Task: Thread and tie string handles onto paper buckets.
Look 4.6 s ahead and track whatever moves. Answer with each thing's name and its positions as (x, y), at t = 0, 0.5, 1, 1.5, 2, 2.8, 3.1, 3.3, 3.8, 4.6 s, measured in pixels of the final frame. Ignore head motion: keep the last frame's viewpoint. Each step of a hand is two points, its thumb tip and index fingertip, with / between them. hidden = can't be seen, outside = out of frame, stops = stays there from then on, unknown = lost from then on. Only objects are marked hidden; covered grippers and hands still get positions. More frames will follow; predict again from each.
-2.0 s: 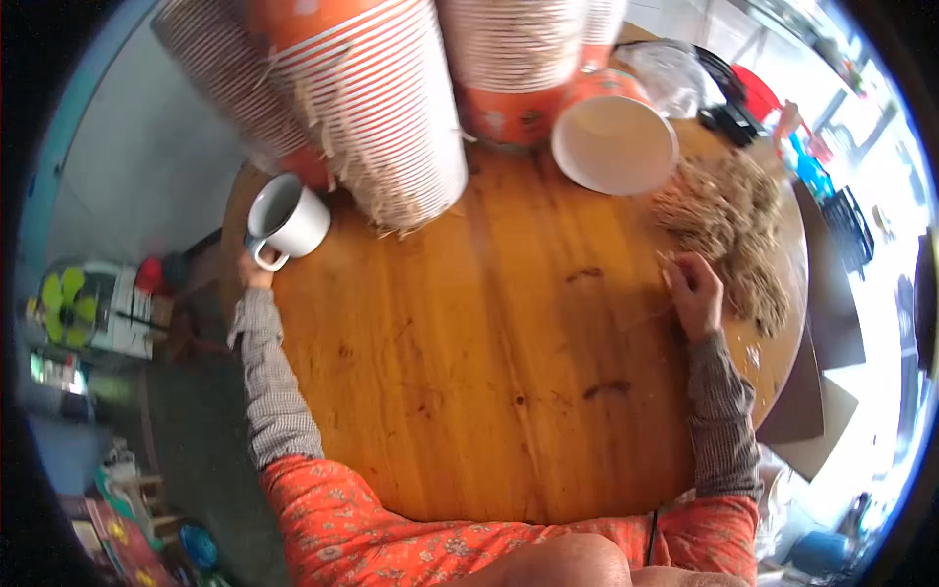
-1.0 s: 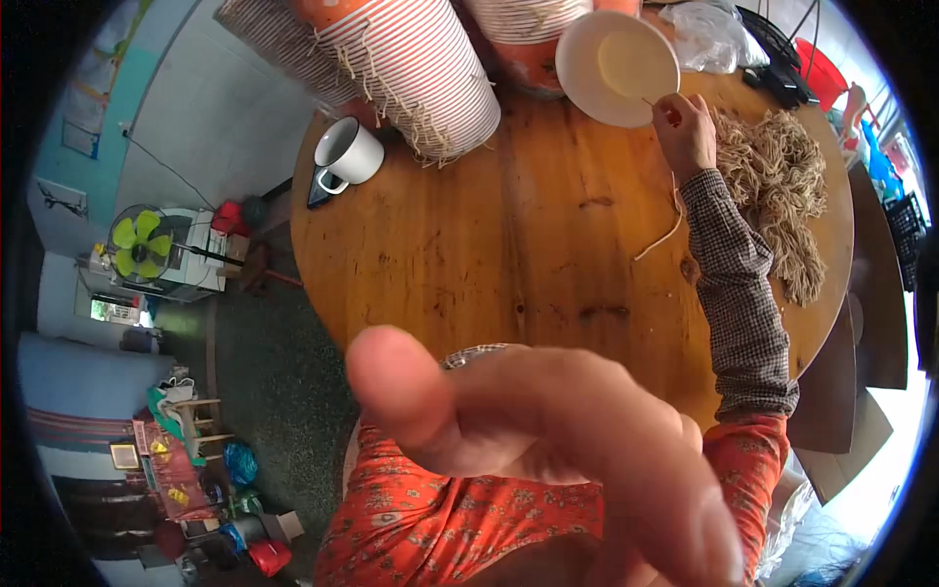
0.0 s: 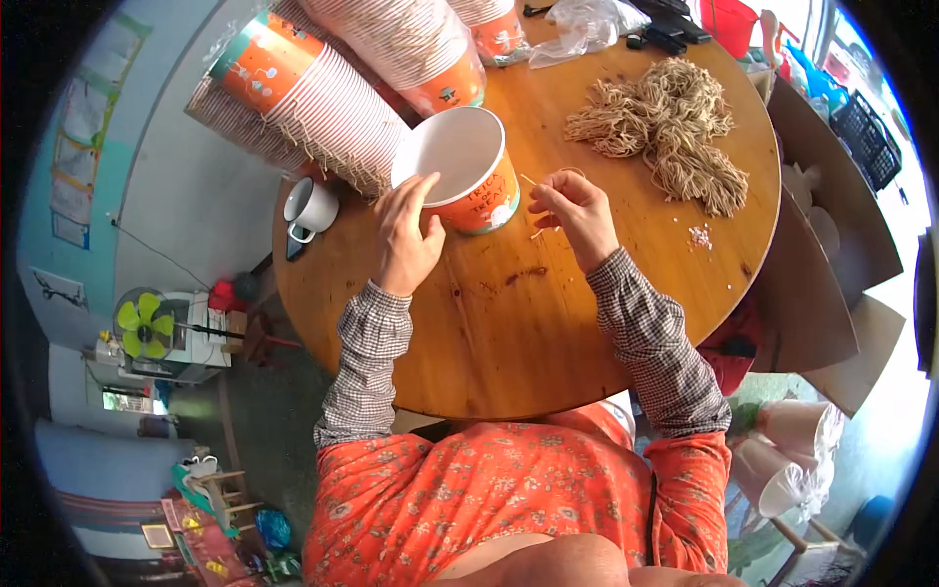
orange paper bucket with white inside: (458, 169) (451, 183) (446, 197) (457, 202) (453, 204) (438, 226) (454, 236) (455, 239) (442, 225) (454, 220)
piece of tan string: (540, 220) (562, 187) (559, 198) (556, 204) (556, 204) (550, 220) (512, 257) (522, 270) (532, 236) (549, 226)
left hand: (434, 216)/(436, 174) (456, 229)/(459, 193) (434, 238)/(439, 220) (455, 242)/(462, 216) (464, 250)/(475, 218) (463, 238)/(462, 234) (466, 211)/(470, 222) (477, 200)/(484, 215) (506, 204)/(515, 199) (517, 228)/(524, 235)
right hand: (541, 185)/(538, 191) (512, 230)/(515, 224) (503, 245)/(506, 243) (497, 245)/(504, 245) (501, 249)/(507, 247) (509, 262)/(512, 255) (522, 267)/(523, 260) (532, 269)/(527, 261) (557, 244)/(560, 234) (562, 187)/(561, 174)

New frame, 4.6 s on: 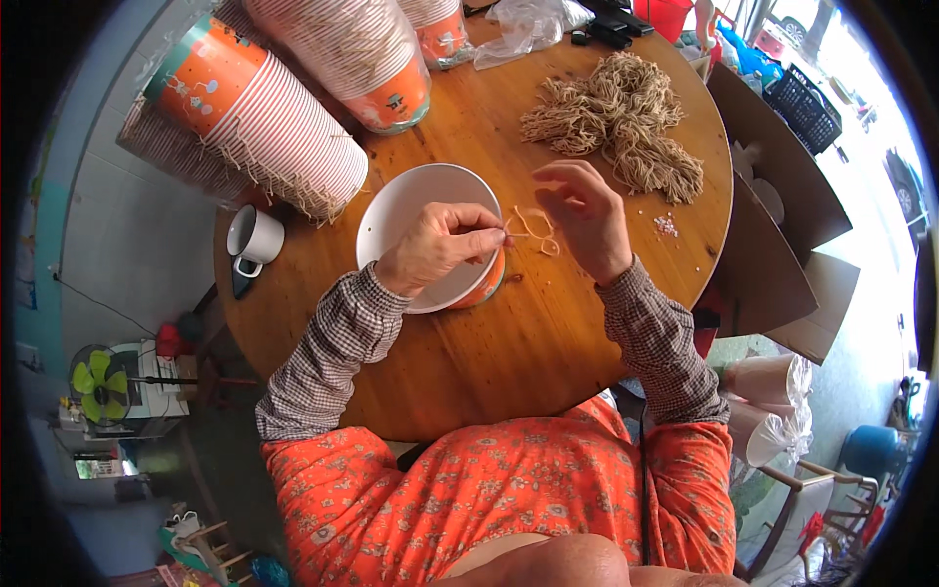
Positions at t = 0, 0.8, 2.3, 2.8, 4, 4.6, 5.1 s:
piece of tan string: (530, 233) (512, 223) (518, 254) (512, 255) (512, 217) (530, 206) (531, 228)
left hand: (497, 239)/(503, 244) (492, 227)/(493, 233) (502, 226)/(501, 221) (490, 219)/(503, 221) (484, 215)/(485, 217) (518, 217)/(517, 201) (521, 204)/(525, 197)
right hand: (541, 192)/(538, 179) (550, 204)/(552, 200) (522, 231)/(521, 219) (517, 230)/(521, 211) (539, 212)/(540, 213) (544, 197)/(547, 195) (532, 203)/(536, 182)

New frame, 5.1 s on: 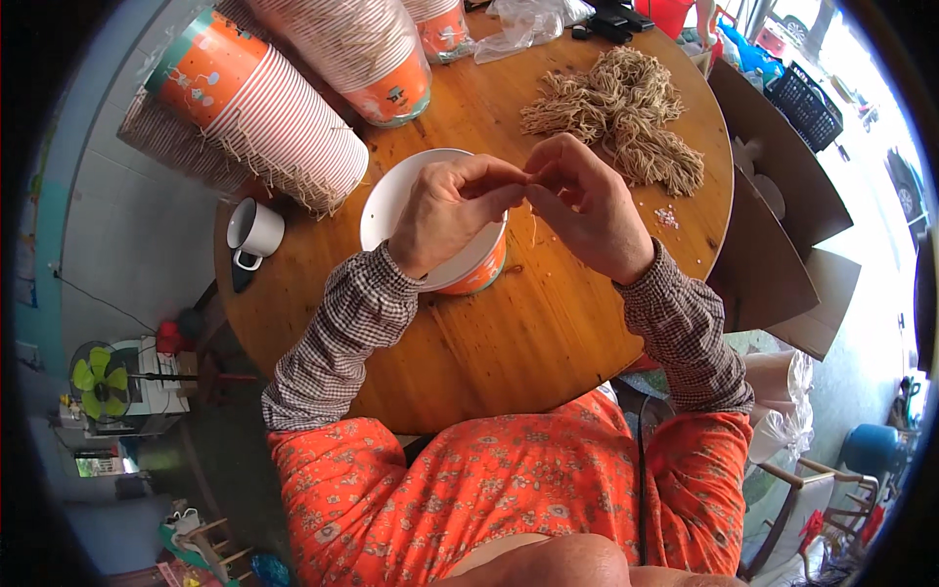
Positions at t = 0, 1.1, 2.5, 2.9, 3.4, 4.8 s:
orange paper bucket with white inside: (434, 222) (461, 218) (426, 230) (405, 233) (409, 227) (435, 279)
piece of tan string: (531, 216) (588, 208) (580, 277) (506, 235) (438, 226) (404, 357)
left hand: (520, 192)/(525, 186) (514, 266)/(519, 259) (523, 171)/(549, 170) (475, 200)/(474, 209) (420, 218)/(414, 223) (442, 197)/(451, 190)
right hand: (531, 191)/(535, 170) (658, 182)/(654, 158) (643, 198)/(632, 193) (549, 224)/(529, 214) (445, 230)/(446, 225) (547, 171)/(547, 169)

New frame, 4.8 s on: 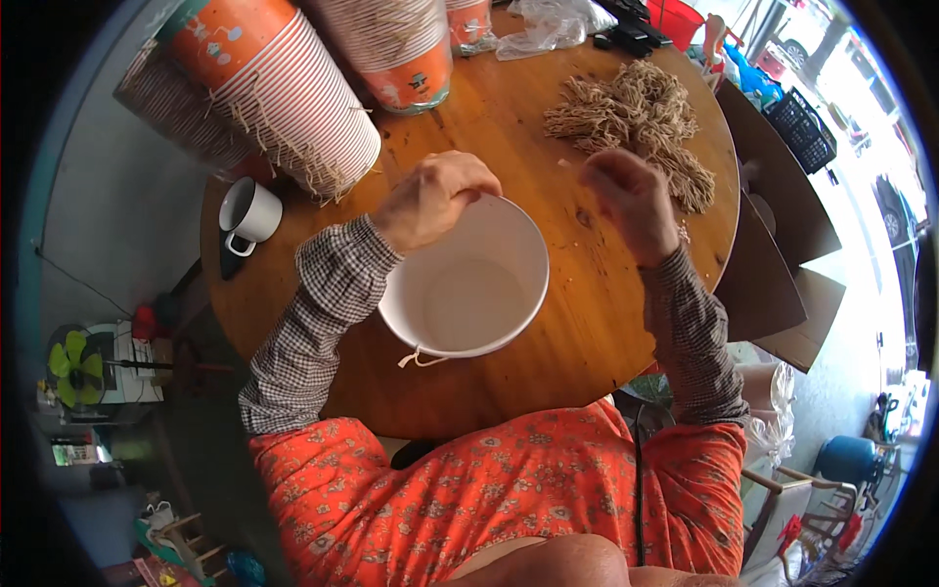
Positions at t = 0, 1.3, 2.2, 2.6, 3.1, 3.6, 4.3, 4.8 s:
orange paper bucket with white inside: (464, 276) (494, 227) (495, 231) (494, 239) (482, 262) (495, 261) (495, 256) (487, 260)
piece of tan string: (423, 358) (536, 247) (535, 246) (538, 244) (537, 242) (560, 232) (574, 221) (568, 218)
left hand: (475, 190)/(486, 184) (513, 291)/(527, 236) (515, 299)/(530, 236) (524, 286)/(529, 236) (528, 239)/(526, 245) (529, 239)/(526, 241) (573, 227)/(576, 217) (561, 214)/(565, 215)
right hand: (585, 175)/(584, 173) (557, 249)/(552, 249) (553, 250)/(550, 246) (548, 246)/(546, 241) (554, 247)/(550, 241) (593, 241)/(568, 196) (589, 228)/(586, 212) (598, 215)/(582, 207)

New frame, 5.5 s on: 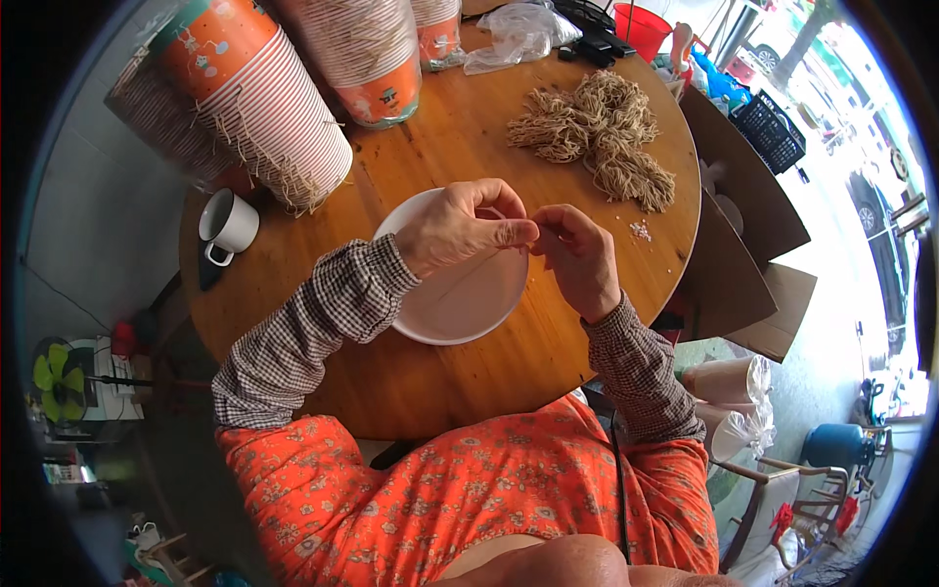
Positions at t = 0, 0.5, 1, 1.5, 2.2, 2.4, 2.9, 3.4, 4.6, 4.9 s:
orange paper bucket with white inside: (450, 267) (449, 266) (443, 262) (446, 261) (447, 263) (443, 261) (432, 259) (435, 260) (448, 257) (455, 242)
piece of tan string: (493, 257) (507, 254) (520, 231) (525, 238) (515, 235) (511, 231) (494, 238) (500, 244) (390, 219) (495, 270)
left hand: (529, 228)/(523, 221) (520, 254)/(514, 243) (510, 240)/(502, 231) (516, 238)/(517, 233) (509, 221)/(509, 223) (505, 222)/(508, 222) (497, 221)/(499, 215) (496, 226)/(495, 222) (498, 301)/(525, 287) (471, 258)/(481, 237)
right hand: (535, 230)/(532, 224) (535, 233)/(534, 222) (549, 233)/(552, 225) (546, 224)/(547, 215) (524, 256)/(526, 246) (519, 253)/(518, 241) (526, 226)/(519, 212) (508, 238)/(504, 227) (517, 294)/(503, 292) (511, 298)/(509, 292)

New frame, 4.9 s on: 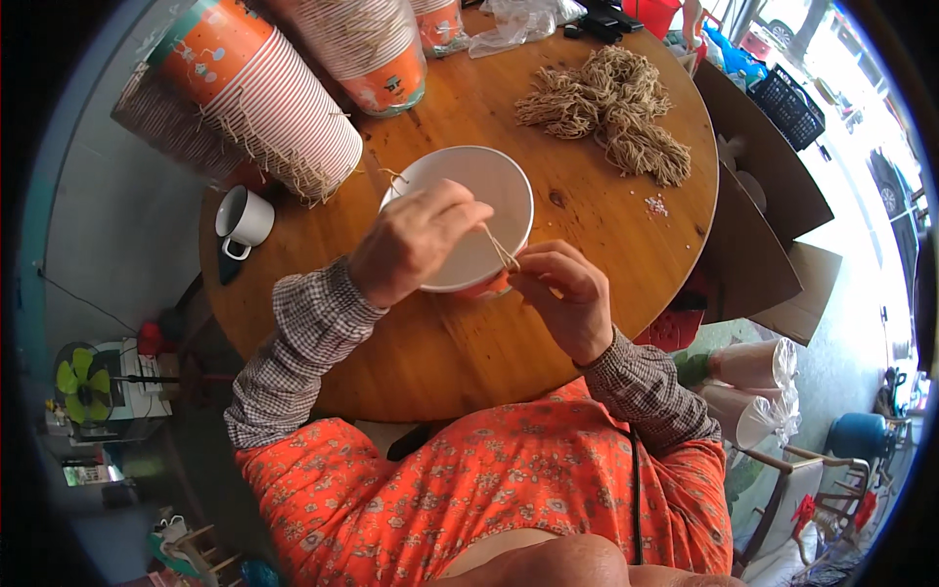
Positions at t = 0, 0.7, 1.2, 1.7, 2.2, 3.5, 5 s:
orange paper bucket with white inside: (456, 222) (453, 209) (420, 213) (444, 213) (438, 210) (447, 190) (458, 203)
piece of tan string: (499, 248) (473, 236) (450, 245) (440, 211) (426, 207) (437, 177) (451, 210)
left hand: (473, 236)/(481, 215) (446, 230)/(459, 221) (429, 263)/(411, 240) (464, 260)/(460, 252) (437, 247)/(438, 241) (459, 247)/(460, 237) (451, 236)/(454, 234)
right hand: (516, 276)/(515, 270) (488, 251)/(483, 243) (451, 257)/(451, 252) (479, 240)/(474, 233) (483, 233)/(481, 225) (464, 230)/(459, 217) (462, 198)/(450, 187)

